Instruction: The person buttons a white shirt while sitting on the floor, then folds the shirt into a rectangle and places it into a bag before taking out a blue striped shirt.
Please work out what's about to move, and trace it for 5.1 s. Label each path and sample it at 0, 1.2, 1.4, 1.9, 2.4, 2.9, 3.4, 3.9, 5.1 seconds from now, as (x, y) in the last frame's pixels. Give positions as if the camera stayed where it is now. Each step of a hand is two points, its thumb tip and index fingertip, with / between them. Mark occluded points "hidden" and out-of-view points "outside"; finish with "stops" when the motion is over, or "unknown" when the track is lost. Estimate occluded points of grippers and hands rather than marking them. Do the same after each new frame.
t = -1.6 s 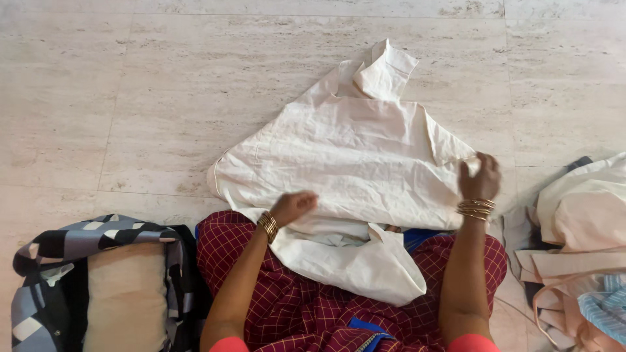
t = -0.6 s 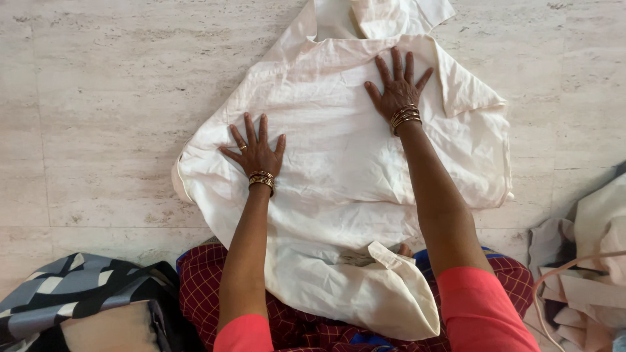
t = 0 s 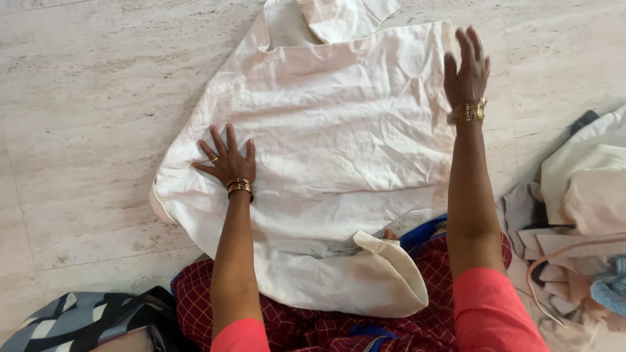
white shirt: (313, 147) (341, 171) (342, 181) (340, 269) (328, 156) (322, 147) (332, 169) (329, 144) (329, 147)
left hand: (252, 141)/(229, 125) (354, 312)/(356, 297) (337, 321)/(339, 307) outside (301, 234)/(288, 205) (269, 240)/(274, 233) (244, 234)/(238, 229) (236, 224)/(216, 208) (198, 226)/(193, 226)
right hand: (449, 58)/(463, 34) (477, 179)/(476, 167) (504, 185)/(505, 168) (423, 320)/(397, 264) (476, 165)/(470, 169) (456, 169)/(473, 170) (570, 142)/(575, 143) (383, 221)/(383, 202) (395, 234)/(399, 234)

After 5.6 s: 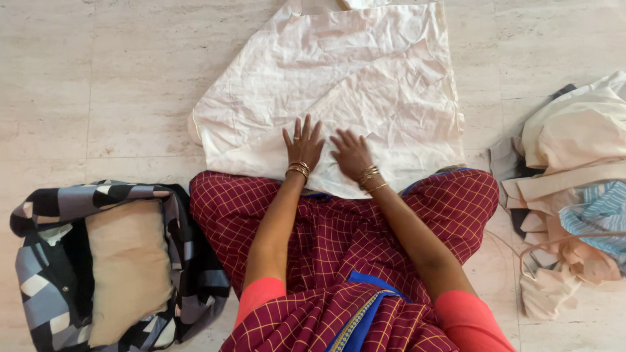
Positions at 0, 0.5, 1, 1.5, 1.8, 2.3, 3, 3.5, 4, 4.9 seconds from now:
white shirt: (337, 106) (339, 103) (337, 102) (339, 100) (338, 91) (339, 102) (330, 104) (331, 113) (339, 114) (337, 109)
left hand: (321, 142)/(316, 121) (326, 151)/(321, 134) (327, 150)/(322, 131) (327, 149)/(323, 130) (329, 152)/(325, 133) (325, 145)/(322, 126) (326, 147)/(322, 129) (316, 143)/(309, 133) (278, 95)/(271, 101) (210, 81)/(212, 81)
right hand: (333, 153)/(333, 139) (336, 123)/(336, 104) (395, 51)/(404, 39) outside outside (443, 83)/(446, 81) (349, 58)/(343, 54) (369, 135)/(371, 122) (356, 129)/(346, 107) (401, 111)/(420, 100)

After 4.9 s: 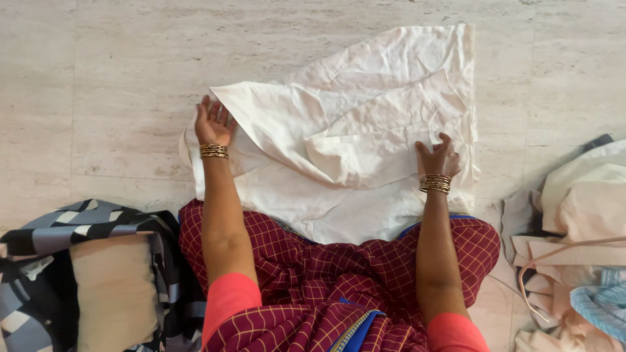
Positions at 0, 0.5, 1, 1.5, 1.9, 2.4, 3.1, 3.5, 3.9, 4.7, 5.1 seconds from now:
white shirt: (344, 142) (344, 137) (343, 138) (338, 136) (339, 134) (331, 131) (336, 134) (335, 133) (329, 127) (353, 127) (348, 135)
left hand: (205, 105)/(208, 99) (224, 85)/(244, 83) (227, 87)/(250, 76) (206, 90)/(224, 81) (223, 68)/(224, 65) (336, 115)/(328, 93) (308, 106)/(299, 85) (330, 84)/(320, 65) (321, 71)/(311, 49) (278, 198)/(289, 178) (294, 204)/(292, 191)
right hand: (416, 146)/(440, 135) (456, 151)/(458, 143) (448, 169)/(451, 164) (441, 172)/(452, 170) (448, 165)/(458, 164) (387, 148)/(398, 132) (373, 145)/(388, 127) (373, 142)/(388, 124) (376, 141)/(390, 123) (443, 200)/(452, 182) (428, 232)/(430, 207)

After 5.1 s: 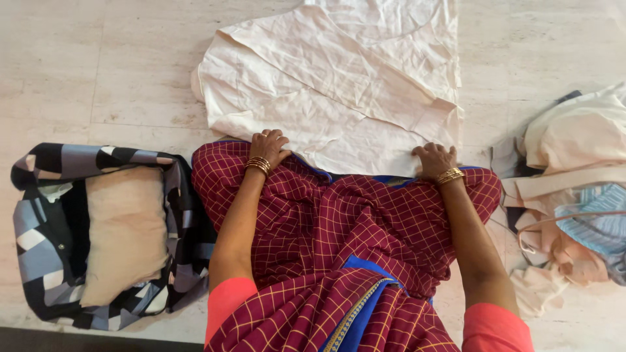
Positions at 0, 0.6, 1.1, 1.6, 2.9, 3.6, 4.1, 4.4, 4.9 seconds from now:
white shirt: (337, 83) (330, 75) (332, 80) (334, 71) (339, 67) (333, 65) (338, 64) (334, 69) (323, 70)
left hand: (289, 152)/(287, 140) (282, 150)/(289, 141) (297, 153)/(289, 143) (288, 122)/(283, 124) (345, 118)/(338, 100) (334, 122)/(327, 102) (278, 110)/(272, 92) (294, 101)/(285, 83) (303, 109)/(297, 94)
right hand: (413, 175)/(414, 152) (437, 125)/(436, 124) (444, 111)/(447, 110) (448, 94)/(452, 89) (351, 113)/(353, 97) (413, 89)/(425, 76) (412, 91)/(424, 78) (411, 95)/(422, 83) (416, 99)/(427, 86)

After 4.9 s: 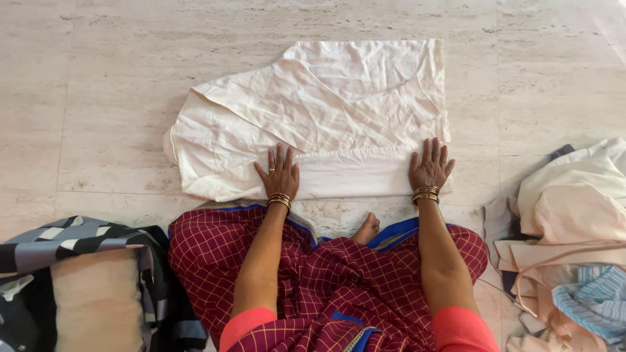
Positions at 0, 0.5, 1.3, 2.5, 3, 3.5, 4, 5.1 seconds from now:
white shirt: (318, 122) (320, 129) (311, 139) (315, 137) (323, 142) (321, 142) (322, 137) (322, 135)
left hand: (297, 165)/(290, 148) (265, 105)/(264, 99) (242, 106)/(241, 95) (242, 131)/(241, 124) (236, 128)/(234, 123) (198, 112)/(199, 110) (208, 115)/(207, 105) (174, 91)/(184, 87)
right hand: (416, 154)/(428, 140) (411, 99)/(416, 86) (430, 88)/(434, 87) (444, 127)/(440, 124) (427, 134)/(422, 121) (362, 151)/(365, 132) (362, 147)/(365, 129) (364, 145)/(365, 128)

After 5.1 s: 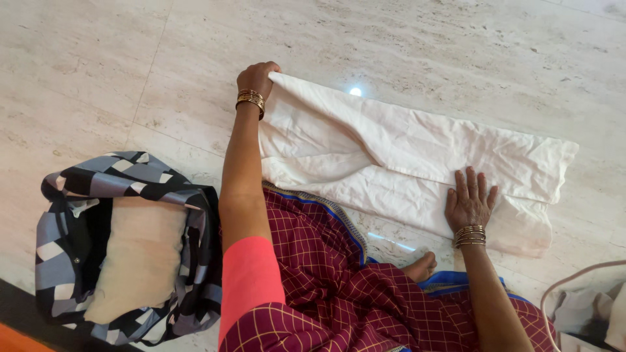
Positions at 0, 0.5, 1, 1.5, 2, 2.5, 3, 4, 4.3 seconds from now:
white shirt: (406, 162) (405, 160) (395, 159) (397, 163) (391, 162) (401, 173) (394, 169) (397, 162) (393, 158)
left hand: (267, 75)/(278, 72) (257, 75)/(258, 69) (320, 96)/(316, 81) (329, 113)/(316, 93) (378, 150)/(374, 127) (339, 190)/(327, 169) (339, 206)/(331, 196) (341, 208)/(335, 200) (344, 179)/(337, 173)
right hand: (451, 189)/(458, 171) (450, 187)/(456, 169) (447, 186)/(453, 167) (449, 188)/(454, 169) (446, 188)/(451, 169) (512, 215)/(547, 203) (522, 237)/(537, 234) (560, 212)/(563, 208) (550, 193)/(552, 190)

